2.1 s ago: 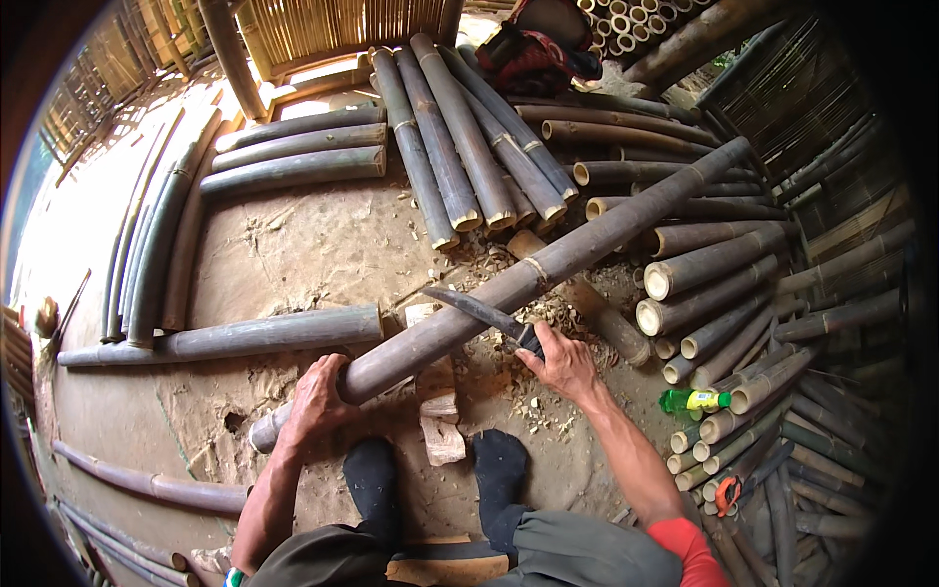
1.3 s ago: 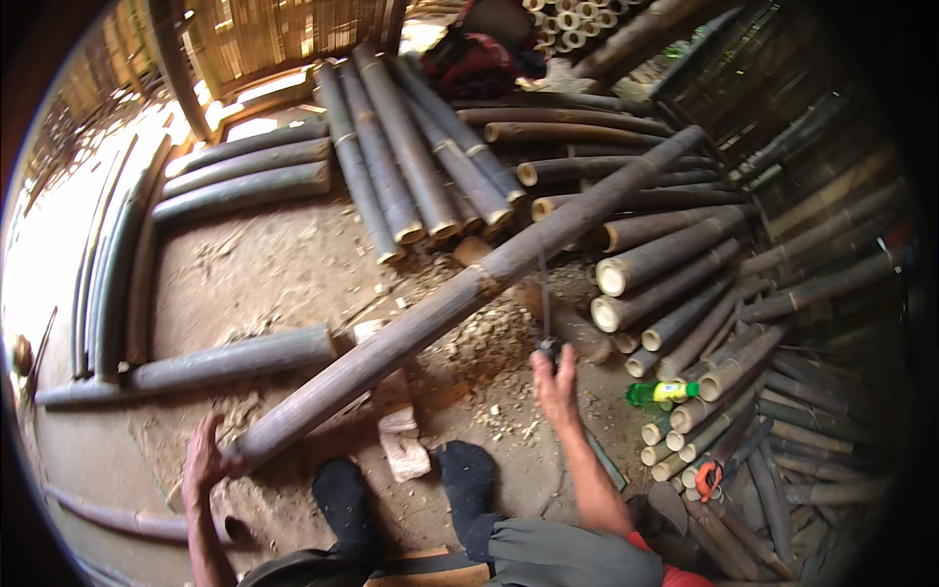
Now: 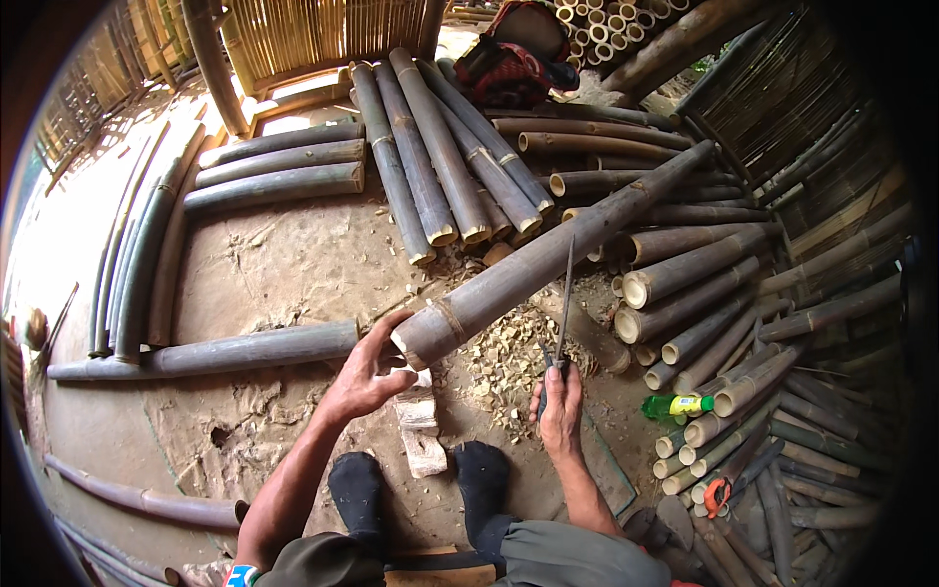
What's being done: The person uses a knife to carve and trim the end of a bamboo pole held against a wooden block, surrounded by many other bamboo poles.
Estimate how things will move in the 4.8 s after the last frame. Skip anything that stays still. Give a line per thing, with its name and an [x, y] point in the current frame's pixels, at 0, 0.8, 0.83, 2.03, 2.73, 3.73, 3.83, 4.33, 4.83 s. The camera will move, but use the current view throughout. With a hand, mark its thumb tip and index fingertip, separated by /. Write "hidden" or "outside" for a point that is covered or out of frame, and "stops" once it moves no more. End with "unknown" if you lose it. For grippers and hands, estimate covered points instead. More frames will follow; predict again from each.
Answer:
long knife with black handle: [563, 320] [555, 292] [525, 334] [525, 338] [456, 356] [479, 352] [505, 368] [496, 362] [459, 356]
brownish-gray bamboo pole: [565, 247] [592, 249] stops
left hand: [412, 377]/[412, 315] [461, 337]/[454, 337] [459, 337]/[454, 338] [462, 349]/[468, 355] [466, 363]/[468, 371] [451, 359]/[446, 360] [445, 361]/[441, 364] [446, 361]/[444, 368] [463, 357]/[464, 368]
right hand: [552, 369]/[546, 374] [554, 342]/[560, 348] [541, 355]/[551, 355] [524, 370]/[534, 364] [513, 377]/[520, 373] [509, 397]/[519, 389] [505, 392]/[520, 382] [516, 389]/[527, 383] [507, 389]/[521, 380]

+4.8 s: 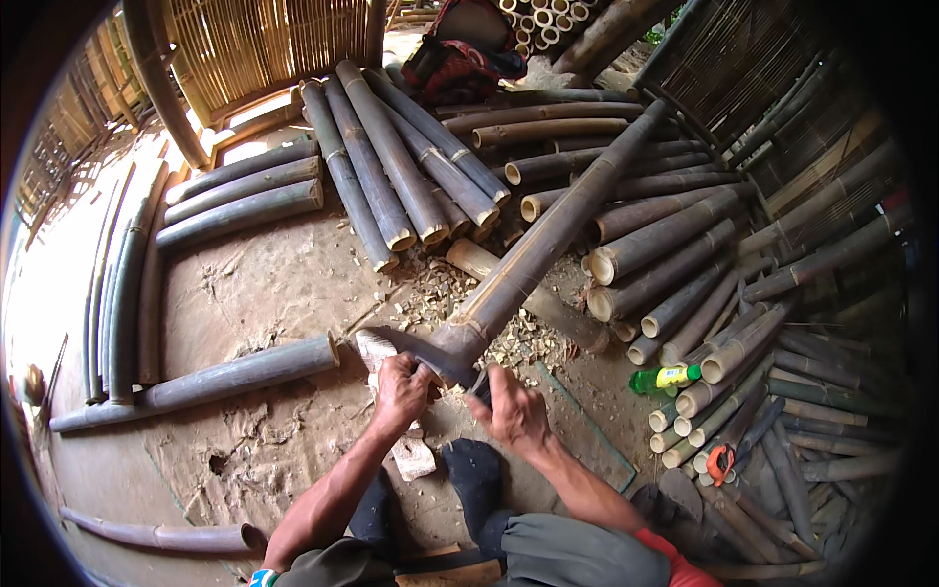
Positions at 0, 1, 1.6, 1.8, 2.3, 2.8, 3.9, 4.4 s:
long knife with black handle: [430, 357] [483, 362] [424, 363] [497, 342] [505, 297] [550, 336] [538, 362] [529, 363]
brownish-gray bamboo pole: [558, 227] [551, 236] [548, 239] [549, 235] [549, 233] [547, 233] [485, 144] [485, 144]
left hand: [435, 357]/[439, 367] [442, 378]/[445, 384] [438, 382]/[439, 406] [433, 377]/[435, 404] [406, 352]/[406, 361] [416, 386]/[408, 344] [355, 336]/[358, 339] [403, 466]/[410, 467]
right hand: [480, 383]/[495, 373] [490, 374]/[501, 370] [472, 383]/[490, 372] [488, 368]/[498, 363] [483, 363]/[490, 361] [538, 371]/[541, 375] [523, 405]/[551, 395] [521, 405]/[550, 385]

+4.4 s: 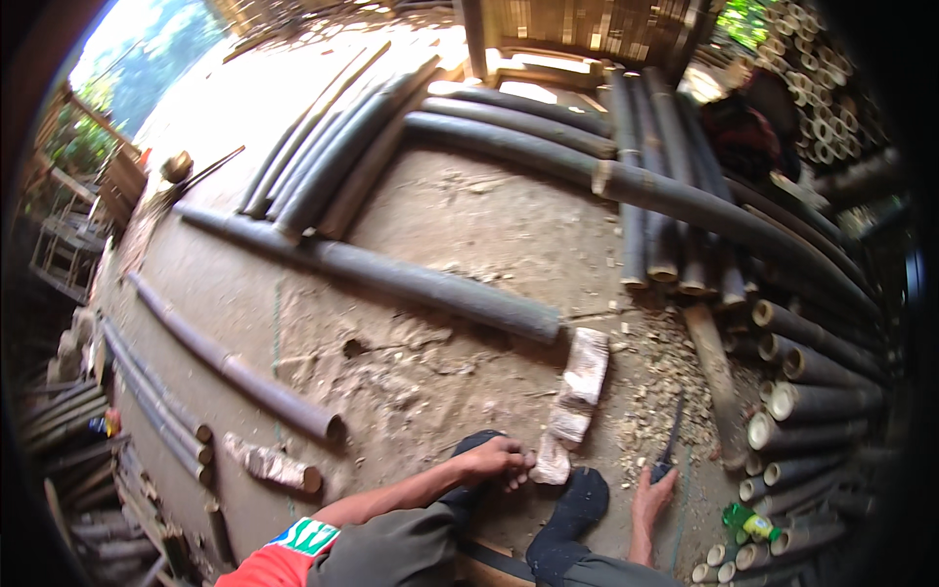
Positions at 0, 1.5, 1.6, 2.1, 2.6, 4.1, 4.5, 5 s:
long knife with black handle: [672, 437] [653, 430] [633, 424] [592, 389] [570, 380] [568, 374] [567, 374] [583, 400]
blue-gray bamboo pole: [352, 264] [377, 332] stops
left hand: [527, 460]/[530, 463] [483, 403]/[487, 355] [474, 404]/[487, 348] [452, 396]/[465, 357] [450, 400]/[460, 362] [463, 374]/[465, 357] [464, 367]/[466, 355] [464, 370]/[469, 351]
right hand: [643, 468]/[672, 466] [633, 475]/[642, 469] [623, 473]/[635, 463] [604, 452]/[623, 438] [598, 437]/[616, 428] [599, 433]/[619, 423] [596, 432]/[617, 421] [601, 440]/[620, 429]

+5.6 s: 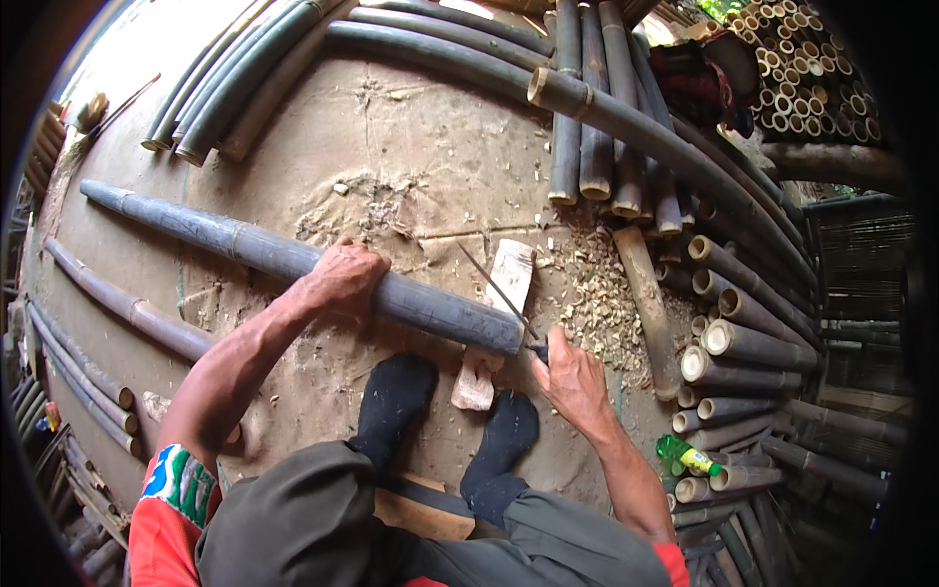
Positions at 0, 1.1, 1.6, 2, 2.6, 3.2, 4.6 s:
left hand: [361, 320]/[374, 279] [377, 297]/[377, 274] [372, 289]/[375, 274] [372, 289]/[376, 274] [373, 287]/[381, 266] [359, 294]/[366, 270] [366, 287]/[369, 264]

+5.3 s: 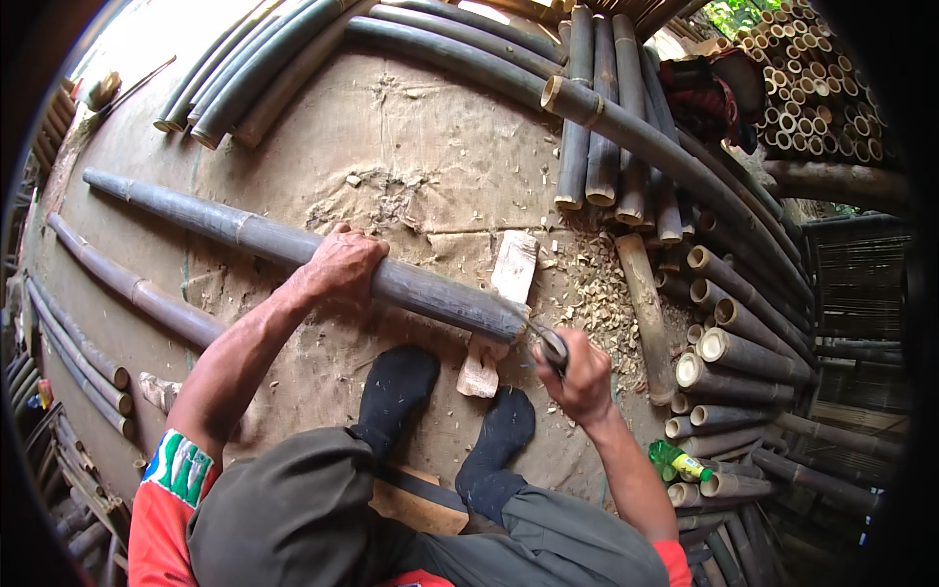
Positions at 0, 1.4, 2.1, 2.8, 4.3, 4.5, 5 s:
long knife with black handle: [528, 323] [501, 281] [515, 300] [510, 290] [500, 275] [518, 295] [518, 292]
left hand: [361, 298]/[370, 266] [371, 277]/[373, 266] [376, 269]/[379, 255] [379, 271]/[380, 257] [371, 282]/[374, 257] stops

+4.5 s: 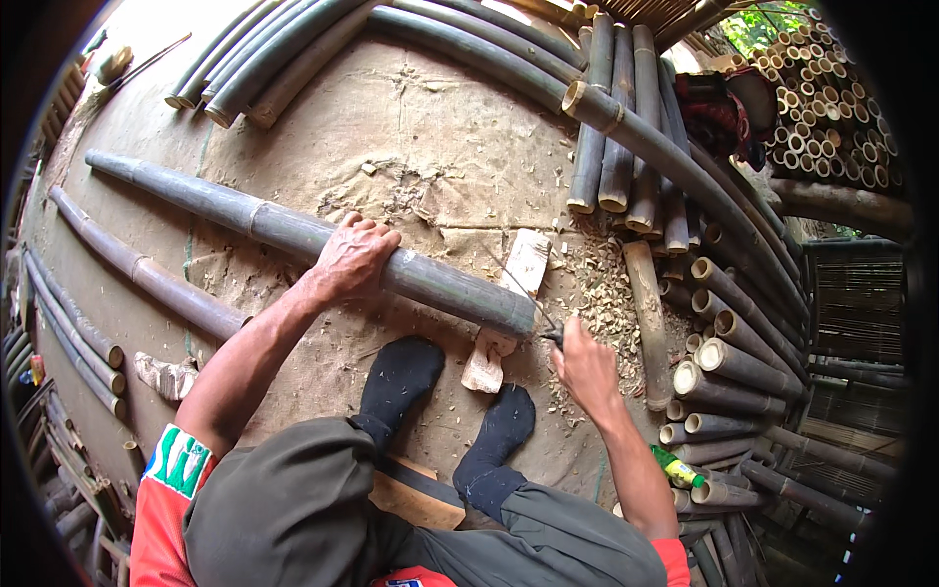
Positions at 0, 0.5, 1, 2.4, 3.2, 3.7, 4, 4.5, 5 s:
long knife with black handle: [525, 293] [524, 291] [514, 273] [543, 314] [532, 284] [532, 295] [525, 273] [551, 303] [540, 312]
left hand: [380, 273]/[385, 251] [381, 275]/[383, 253] [379, 271]/[385, 247] [384, 268]/[387, 238] [370, 285]/[377, 257] [382, 272]/[382, 251] [379, 271]/[378, 252] [379, 266]/[381, 248] [368, 289]/[377, 249]

